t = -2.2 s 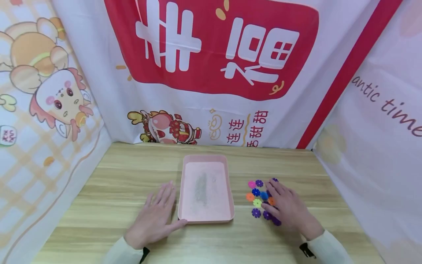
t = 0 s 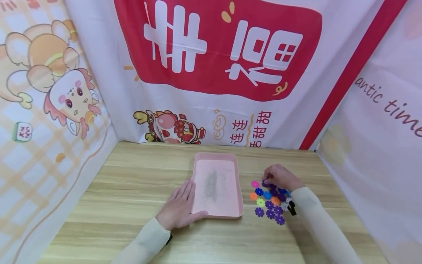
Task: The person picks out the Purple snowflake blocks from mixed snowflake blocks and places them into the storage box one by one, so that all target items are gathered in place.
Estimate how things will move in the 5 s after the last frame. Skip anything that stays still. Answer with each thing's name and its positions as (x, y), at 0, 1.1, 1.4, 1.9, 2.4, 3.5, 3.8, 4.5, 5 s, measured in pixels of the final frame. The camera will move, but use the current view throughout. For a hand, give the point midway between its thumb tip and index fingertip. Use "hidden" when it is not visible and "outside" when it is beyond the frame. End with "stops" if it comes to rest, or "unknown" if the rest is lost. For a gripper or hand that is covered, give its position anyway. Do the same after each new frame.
purple snowflake block: (266, 183) (217, 186) (206, 194) (203, 202) stops
right hand: (260, 181) (215, 182) (203, 190) (200, 197) (205, 194) (254, 204) (255, 211) (253, 212) (253, 206)

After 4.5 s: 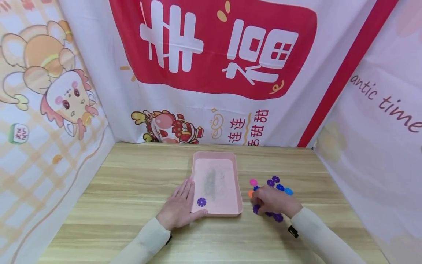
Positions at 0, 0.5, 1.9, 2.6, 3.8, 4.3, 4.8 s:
purple snowflake block: (256, 209) (256, 207) (208, 181) (201, 189) stops
right hand: (252, 210) (251, 204) (204, 177) (196, 184) (230, 184) (263, 198) (279, 214)

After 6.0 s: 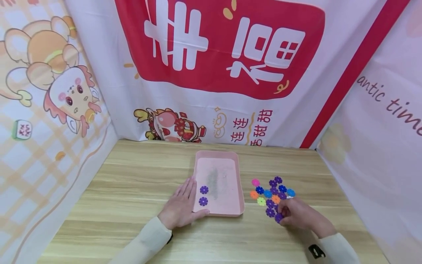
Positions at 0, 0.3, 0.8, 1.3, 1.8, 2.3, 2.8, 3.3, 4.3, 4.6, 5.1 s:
purple snowflake block: (279, 218) (280, 216) (270, 201) (246, 179) (218, 175) (205, 178) stops
right hand: (276, 220) (278, 215) (268, 197) (243, 177) (215, 172) (204, 174) (203, 176) (210, 173) (259, 188) (271, 201) (275, 208)

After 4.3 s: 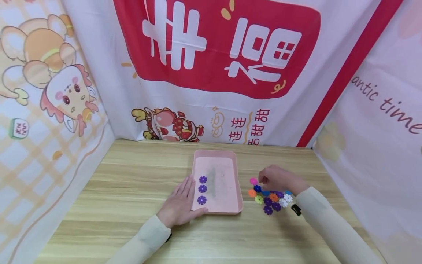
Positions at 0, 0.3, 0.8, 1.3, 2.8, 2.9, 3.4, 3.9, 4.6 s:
purple snowflake block: (276, 207) (276, 207) (276, 206) (275, 205) (259, 187) (257, 182) (234, 173) (212, 169) (203, 170)
right hand: (257, 186) (269, 199) (273, 206) (273, 207) (256, 182) (252, 179) (230, 170) (209, 165) (200, 166)

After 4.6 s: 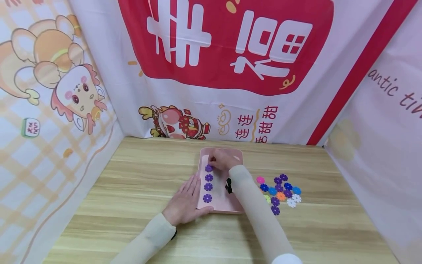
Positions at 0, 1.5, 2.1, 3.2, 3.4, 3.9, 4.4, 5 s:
right hand: (206, 164) (247, 176) (272, 207) (269, 209) (269, 210) (270, 210) stops

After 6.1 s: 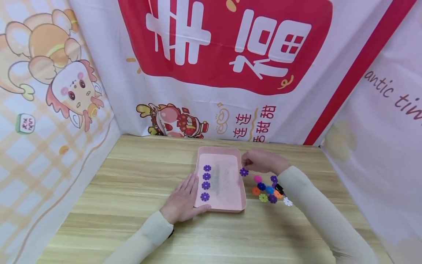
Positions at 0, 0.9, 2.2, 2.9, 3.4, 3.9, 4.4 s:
purple snowflake block: (244, 172) (212, 157) (207, 160) stops
right hand: (241, 170) (211, 155) (218, 155) (254, 174) (269, 194) (267, 198) (270, 198)

